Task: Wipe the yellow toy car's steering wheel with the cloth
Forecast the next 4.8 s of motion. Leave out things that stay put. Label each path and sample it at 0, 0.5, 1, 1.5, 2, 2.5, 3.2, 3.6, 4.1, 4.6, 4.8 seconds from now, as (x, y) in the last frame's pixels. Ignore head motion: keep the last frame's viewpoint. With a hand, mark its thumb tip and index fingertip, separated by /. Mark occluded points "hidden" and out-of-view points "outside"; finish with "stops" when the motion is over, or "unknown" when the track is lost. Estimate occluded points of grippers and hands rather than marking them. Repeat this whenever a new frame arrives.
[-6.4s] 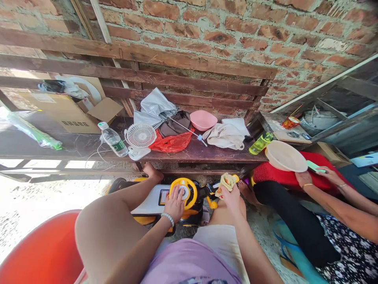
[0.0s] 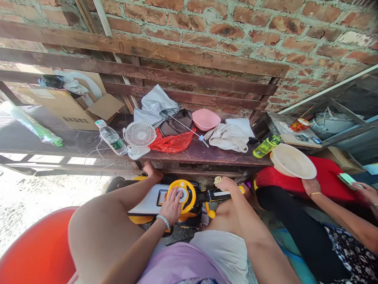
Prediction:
pale yellow cloth: (218, 181) (217, 181) (234, 181) (226, 186) (218, 196) (206, 188) (230, 185) (225, 193) (238, 190) (237, 205) (222, 213)
right hand: (215, 183)/(220, 182) (217, 185)/(219, 181) (233, 184)/(237, 181) (225, 190)/(226, 188) (216, 193)/(216, 191) (205, 191)/(206, 185) (230, 189)/(232, 184) (228, 201)/(225, 193) (238, 196)/(241, 193) (237, 212)/(237, 206) (226, 226)/(223, 220)

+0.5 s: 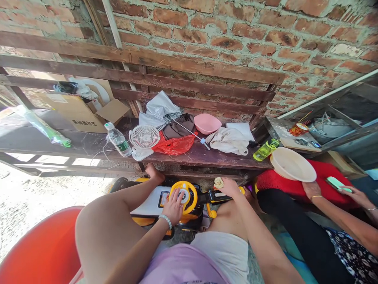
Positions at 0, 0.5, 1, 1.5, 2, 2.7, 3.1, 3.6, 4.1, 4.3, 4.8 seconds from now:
pale yellow cloth: (219, 183) (235, 184) (227, 189) (219, 197) (208, 190) (231, 187) (226, 195) (239, 193) (238, 207) (223, 216) (237, 194)
right hand: (218, 187)/(220, 184) (234, 187)/(237, 184) (226, 192)/(227, 190) (217, 194)/(218, 192) (207, 193)/(207, 187) (231, 191)/(233, 186) (229, 204)/(226, 196) (239, 199)/(242, 196) (238, 215)/(239, 209) (228, 229)/(224, 223) (236, 199)/(237, 196)

